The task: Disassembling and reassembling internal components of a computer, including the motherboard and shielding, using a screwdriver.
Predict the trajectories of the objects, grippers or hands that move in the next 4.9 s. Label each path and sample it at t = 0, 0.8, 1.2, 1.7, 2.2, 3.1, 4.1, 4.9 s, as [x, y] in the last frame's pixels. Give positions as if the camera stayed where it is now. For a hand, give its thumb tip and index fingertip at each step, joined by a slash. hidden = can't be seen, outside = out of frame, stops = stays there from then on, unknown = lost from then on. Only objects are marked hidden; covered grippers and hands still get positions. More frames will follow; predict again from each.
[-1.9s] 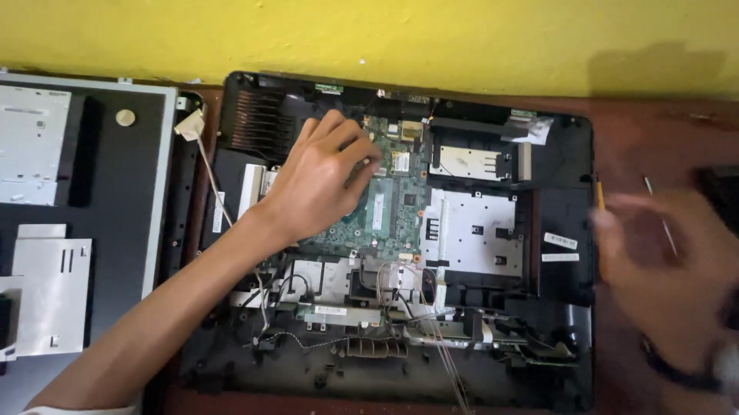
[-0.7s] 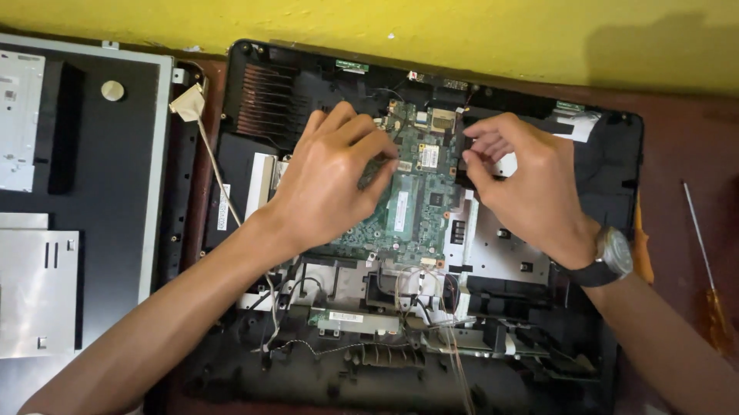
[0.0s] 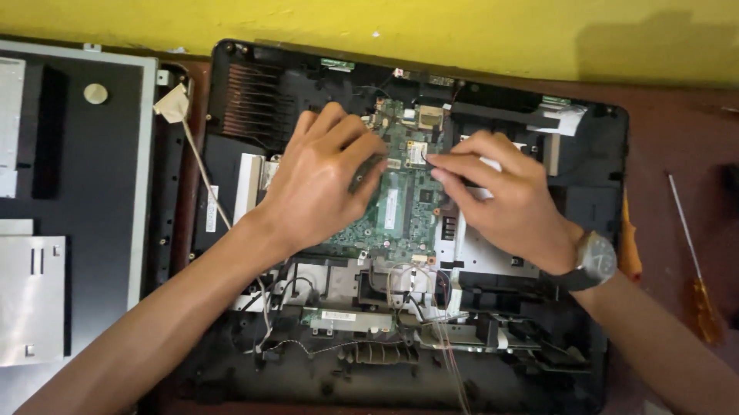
thin black antenna wire: [434, 154] [427, 164] [429, 163] [427, 163] [428, 168] [430, 167] [429, 160] [420, 165]
left hand: [381, 160]/[382, 155] [390, 180]/[401, 149] [391, 183]/[402, 150] [395, 186]/[407, 152] [395, 192]/[404, 155] [396, 195]/[403, 159] [404, 189]/[400, 167] [410, 163]/[424, 154]
right hand: [434, 174]/[429, 158] [431, 172]/[424, 173] [429, 171]/[430, 174] [424, 178]/[426, 172] [435, 173]/[426, 174] [423, 179]/[418, 167] [432, 174]/[416, 157] [422, 177]/[422, 171]

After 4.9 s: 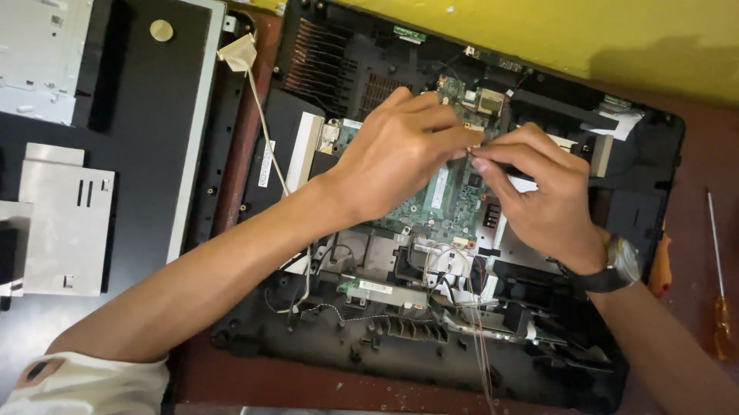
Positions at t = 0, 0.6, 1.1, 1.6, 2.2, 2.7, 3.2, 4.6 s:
left hand: [460, 147]/[478, 138] [462, 143]/[463, 145] [437, 118]/[458, 110] [432, 119]/[448, 112] [433, 120]/[445, 112] [433, 125]/[445, 118] [424, 155]/[440, 144] [443, 138]/[448, 149]
right hand: [473, 161]/[475, 155] [475, 158]/[481, 155] [476, 143]/[481, 148] [465, 150]/[470, 144] [476, 147]/[464, 144] [482, 146]/[470, 144] [473, 154]/[476, 142] [482, 156]/[478, 154]

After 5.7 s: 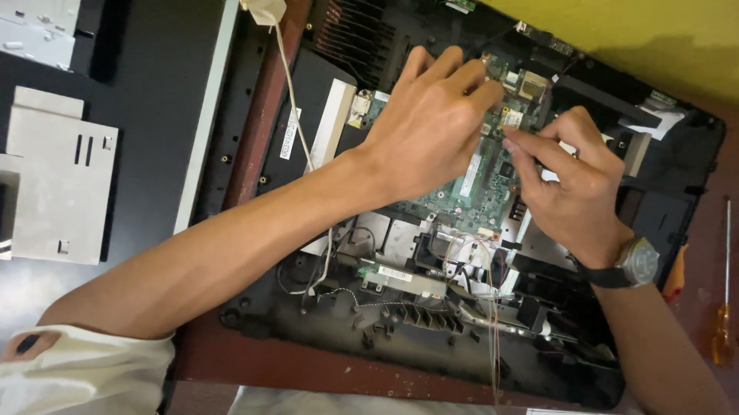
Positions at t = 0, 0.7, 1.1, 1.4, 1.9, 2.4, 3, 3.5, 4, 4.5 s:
left hand: [467, 113]/[483, 104] [470, 119]/[480, 110] [470, 118]/[480, 112] [467, 121]/[479, 115] [473, 117]/[483, 112] [474, 122]/[480, 116] [466, 141]/[487, 132] [474, 128]/[458, 132] [482, 137]/[461, 157] [474, 148]/[464, 154]
right hand: [509, 137]/[507, 126] [516, 132]/[502, 128] [512, 131]/[503, 135] [512, 133]/[505, 133] [512, 128]/[509, 121] [512, 133]/[509, 124] [520, 132]/[508, 131] [511, 136]/[510, 133] [508, 139]/[519, 153] [511, 145]/[526, 159]

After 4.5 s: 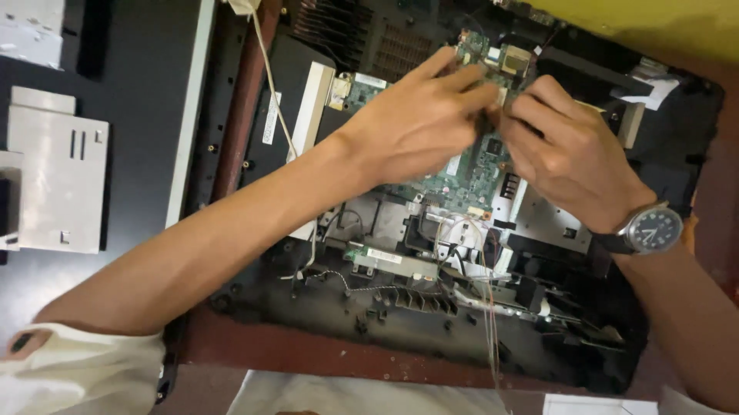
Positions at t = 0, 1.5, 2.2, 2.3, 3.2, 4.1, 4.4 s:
left hand: [458, 122]/[448, 130] [442, 26]/[465, 25] [472, 81]/[478, 84] [466, 84]/[471, 75] [483, 86]/[447, 35] [486, 88]/[455, 33] [479, 85]/[455, 30]
right hand: [492, 114]/[508, 128] [472, 69]/[469, 57] [526, 45]/[505, 72] [523, 45]/[504, 71] [522, 43]/[515, 75] [527, 39]/[511, 74] [531, 42]/[517, 72]

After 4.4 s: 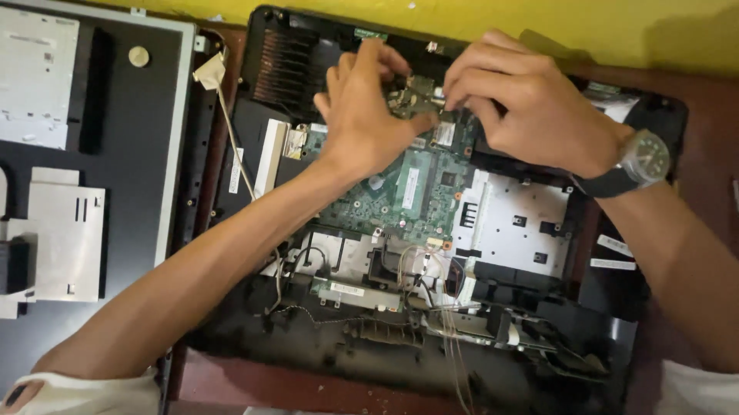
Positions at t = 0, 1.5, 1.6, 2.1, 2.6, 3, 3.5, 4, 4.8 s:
silver coin cell battery: [139, 55] [139, 55] [139, 55] [144, 63] [247, 103] [345, 141] [363, 141] stops
left hand: [432, 120]/[401, 75] [225, 227]/[208, 236] [130, 196]/[111, 206] [158, 75]/[146, 50] [174, 73]/[148, 53] [354, 136]/[340, 130] [360, 137]/[357, 123] [362, 137]/[359, 124] [361, 142]/[345, 116]
right hand: [464, 81]/[456, 108] [511, 288]/[506, 269] [519, 283]/[514, 264] [526, 266]/[525, 259] [516, 269]/[515, 257] [385, 157]/[376, 156] [384, 150]/[384, 158] [386, 146]/[385, 154] [381, 150]/[377, 148]

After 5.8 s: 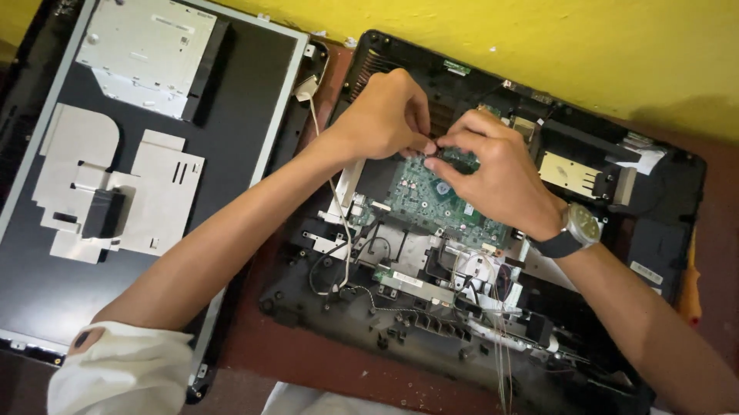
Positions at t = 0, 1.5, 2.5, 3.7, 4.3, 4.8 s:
left hand: [439, 150]/[421, 145] [432, 158]/[417, 131] [430, 154]/[439, 151] [422, 164]/[425, 149] stops
right hand: [428, 164]/[435, 142] [452, 157]/[447, 163] [455, 166]/[445, 164] stops

